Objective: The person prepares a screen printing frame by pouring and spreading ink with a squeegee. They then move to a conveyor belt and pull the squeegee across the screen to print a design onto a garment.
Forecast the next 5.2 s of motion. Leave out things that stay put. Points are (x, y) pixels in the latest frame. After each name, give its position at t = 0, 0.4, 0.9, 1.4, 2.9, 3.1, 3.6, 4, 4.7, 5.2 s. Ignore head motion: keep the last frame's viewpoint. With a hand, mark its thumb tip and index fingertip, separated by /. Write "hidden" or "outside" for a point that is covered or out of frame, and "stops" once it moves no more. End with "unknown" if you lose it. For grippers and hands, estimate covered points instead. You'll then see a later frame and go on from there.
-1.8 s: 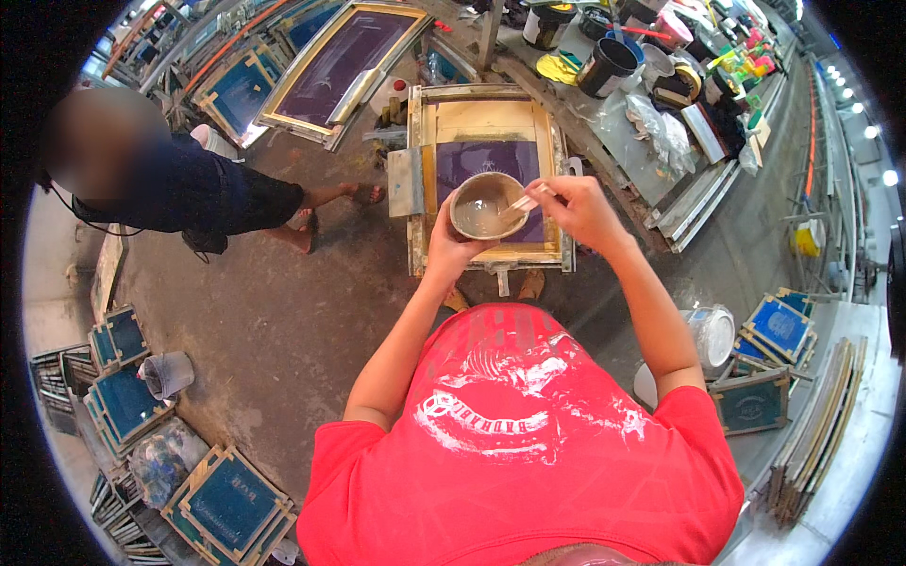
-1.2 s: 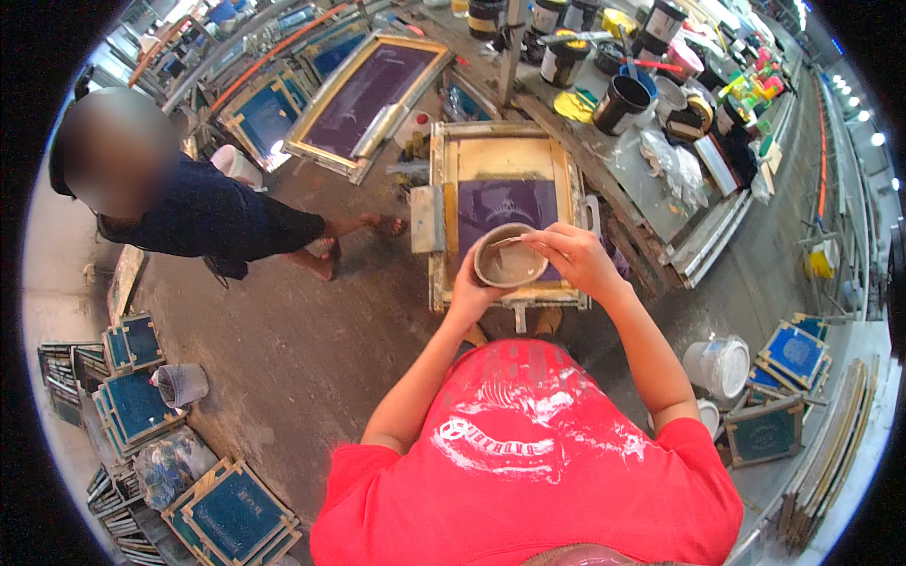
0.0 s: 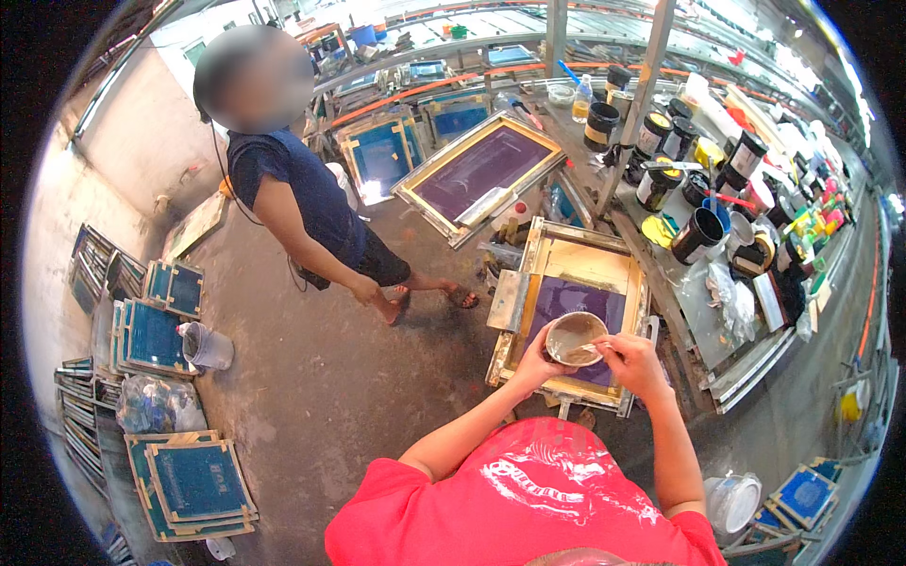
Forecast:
flat stirring stick: (587, 348) (596, 343) (597, 344) (588, 342) (585, 323) (579, 340) (576, 341) (579, 347) (595, 329) (597, 330)
right hand: (605, 347)/(601, 341) (613, 336)/(612, 334) (613, 342)/(609, 335) (605, 338)/(600, 334) (605, 337)/(603, 332) (593, 358)/(586, 349) (593, 354)/(585, 344) (596, 360)/(586, 355) (616, 342)/(610, 333) (617, 346)/(608, 337)

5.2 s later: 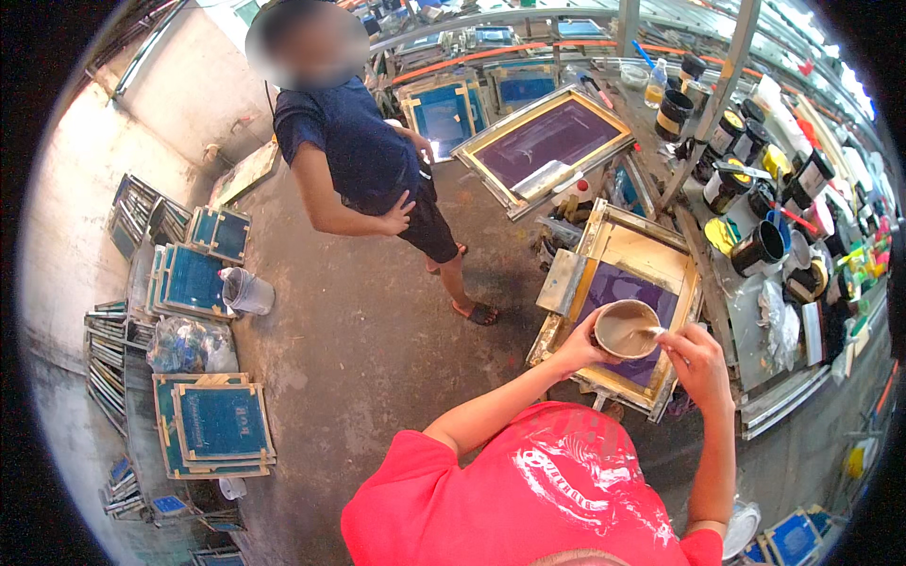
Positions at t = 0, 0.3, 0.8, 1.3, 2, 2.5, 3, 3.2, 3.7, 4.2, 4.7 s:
cup of beige ink: (627, 328) (624, 327) (625, 331) (631, 343) (623, 365) (618, 355) stops
flat stirring stick: (648, 333) (627, 345) (646, 341) (641, 336) (633, 361) (641, 365) (638, 348) (632, 355) (632, 345) (632, 352) (629, 353)
left hand: (620, 364)/(618, 306) (617, 362)/(615, 306) (618, 365)/(616, 312) (623, 374)/(623, 321) (612, 391)/(618, 342) (610, 385)/(614, 336) stops
right hand: (665, 353)/(658, 341) (651, 364)/(640, 354) (661, 346)/(657, 335) (661, 349)/(658, 341) (650, 372)/(649, 365) (650, 367)/(648, 362) (649, 360)/(648, 355) (643, 359)/(641, 356) (637, 371)/(632, 360) (642, 373)/(635, 365) (647, 358)/(643, 353)

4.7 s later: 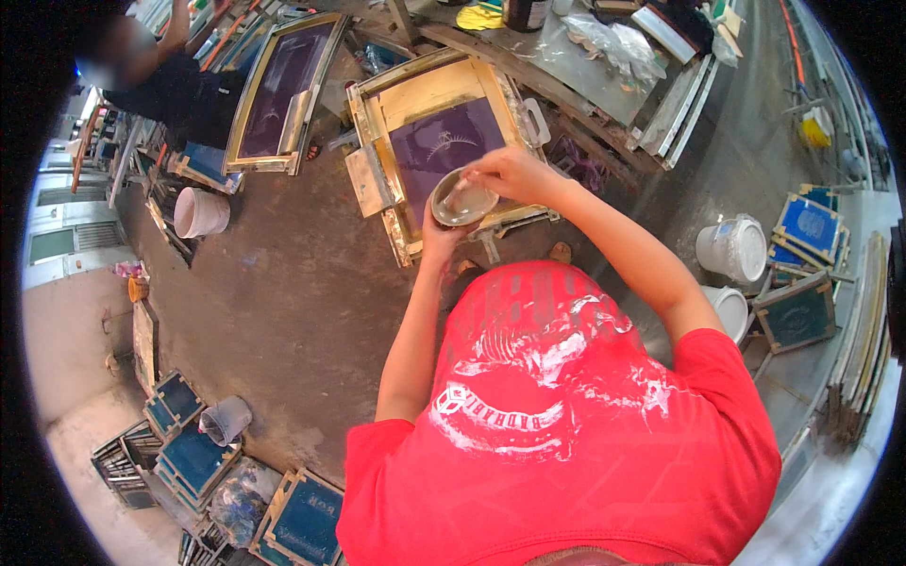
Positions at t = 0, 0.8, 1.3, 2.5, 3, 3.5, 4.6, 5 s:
cup of beige ink: (463, 198) (465, 202) (438, 202) (437, 189) (427, 189) (418, 191) (548, 104) (580, 62)
flat stirring stick: (459, 188) (510, 167) (524, 163) (465, 169) (456, 178) (447, 182) (542, 83) (575, 48)
left hand: (477, 223)/(448, 188) (459, 228)/(439, 196) (427, 230)/(405, 196) (423, 218)/(416, 171) (434, 217)/(411, 180) (433, 216)/(405, 181) (553, 135)/(521, 108) (574, 113)/(519, 83)
right hand: (479, 178)/(474, 176) (510, 161)/(503, 157) (516, 159)/(511, 156) (465, 168)/(458, 165) (467, 180)/(457, 179) (479, 188)/(464, 187) (580, 74)/(581, 46) (603, 184)/(594, 175)

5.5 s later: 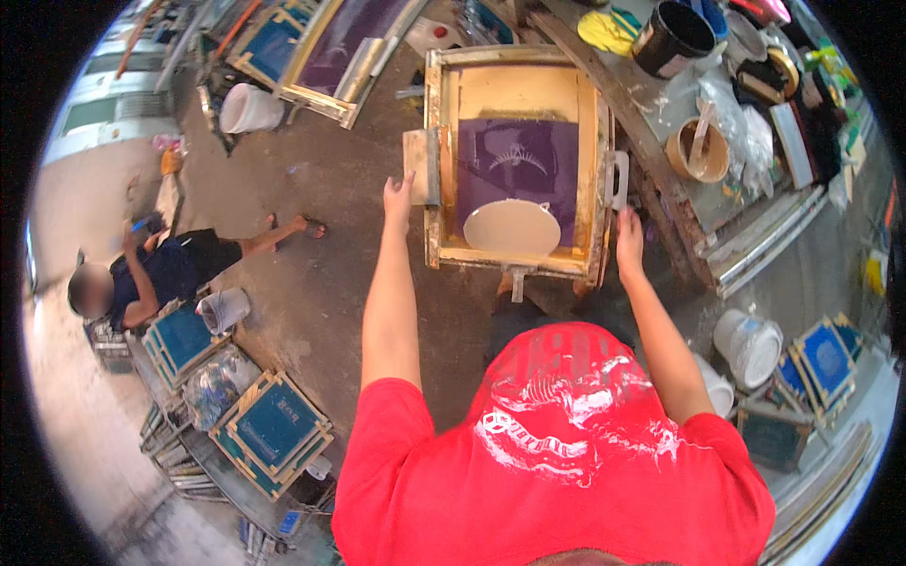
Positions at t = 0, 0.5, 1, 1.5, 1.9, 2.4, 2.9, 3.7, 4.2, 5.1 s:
wooden printing screen with purple mesh: (518, 163) (518, 163) (519, 156) (516, 150) (522, 153) (508, 181) (355, 165) (219, 86) (238, 10) hidden
wooden squeegee: (420, 167) (512, 212) (510, 191) (513, 169) (487, 196) (430, 203) (304, 210) (165, 131) (178, 45) hidden
left hand: (412, 173)/(394, 179) (489, 215)/(495, 195) (491, 182)/(505, 167) (490, 190)/(507, 172) (472, 211)/(468, 193) (422, 194)/(430, 201) (299, 204)/(324, 198) (154, 137)/(169, 133) (169, 46)/(181, 45) unknown
right hand: (623, 210)/(621, 209) (623, 176)/(625, 179) (621, 176)/(623, 182) (622, 178)/(623, 184) (628, 175)/(634, 170) (620, 181)/(626, 169) (589, 150)/(598, 129) (230, 56)/(237, 54) outside unknown

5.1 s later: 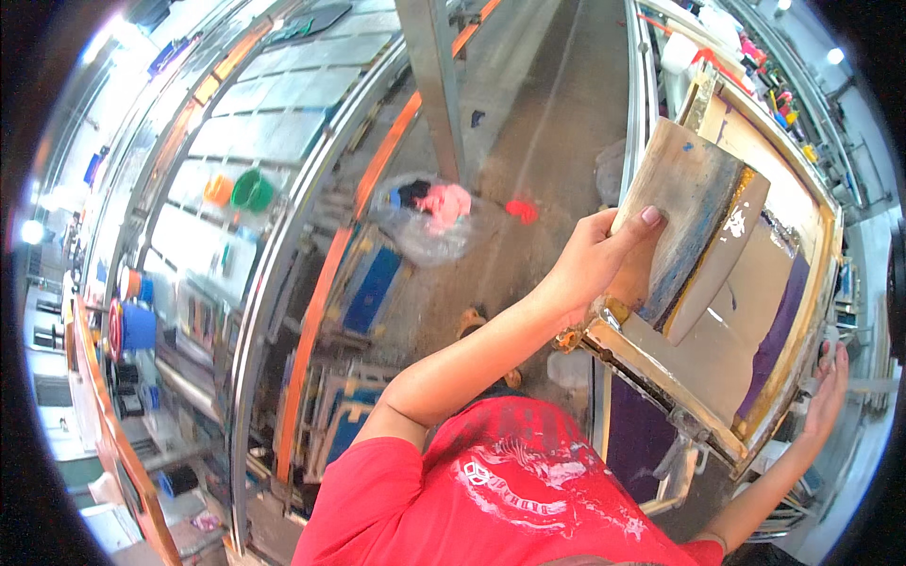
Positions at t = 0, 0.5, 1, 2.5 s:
wooden printing screen with purple mesh: (722, 276) (661, 60) outside outside
wooden squeegee: (685, 226) (588, 21) outside outside
left hand: (650, 211)/(655, 230) (563, 6)/(575, 29) outside outside
right hand: (838, 360)/(834, 344) (791, 144)/(786, 145) (671, 7)/(669, 8) outside

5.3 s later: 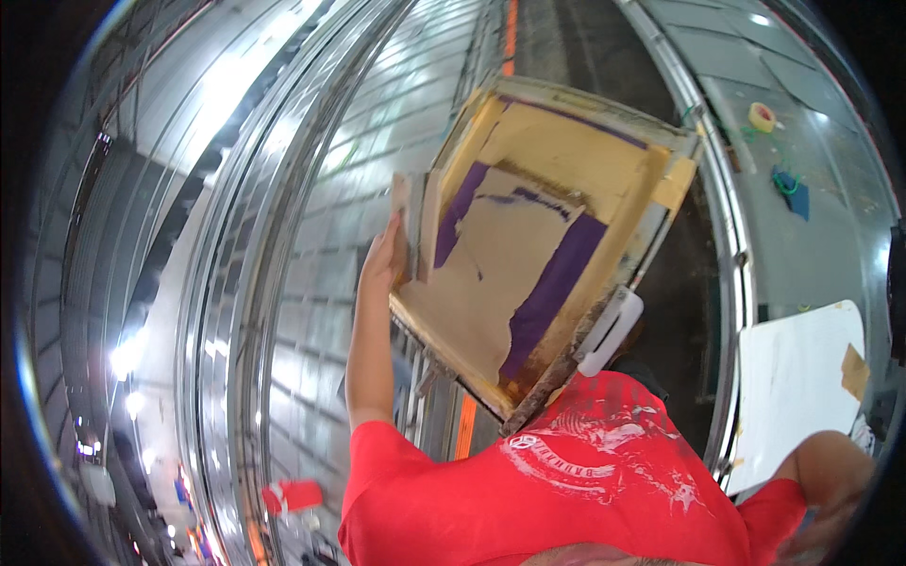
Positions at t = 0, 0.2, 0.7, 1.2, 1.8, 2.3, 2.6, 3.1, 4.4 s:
wooden printing screen with purple mesh: (527, 248) (532, 204) (549, 74) (690, 32) (730, 85) (729, 94) (730, 97) (725, 78) (725, 78)
wooden squeegee: (413, 226) (421, 175) (472, 53) outside (703, 43) (708, 38) (708, 73) (750, 74) (695, 58)
left hand: (401, 204)/(417, 213) (411, 157)/(421, 165) (461, 38)/(469, 53) outside (699, 29)/(701, 48) (698, 35)/(703, 40) (698, 61)/(709, 69) (739, 65)/(749, 72) (684, 49)/(695, 52)
right hand: (826, 512)/(817, 476) (764, 200)/(743, 209) (609, 57)/(617, 55) (726, 39)/(741, 49) (775, 114)/(777, 120) (771, 117)/(774, 123) (766, 120)/(773, 129) (758, 77)/(767, 85) (694, 71)/(706, 67)

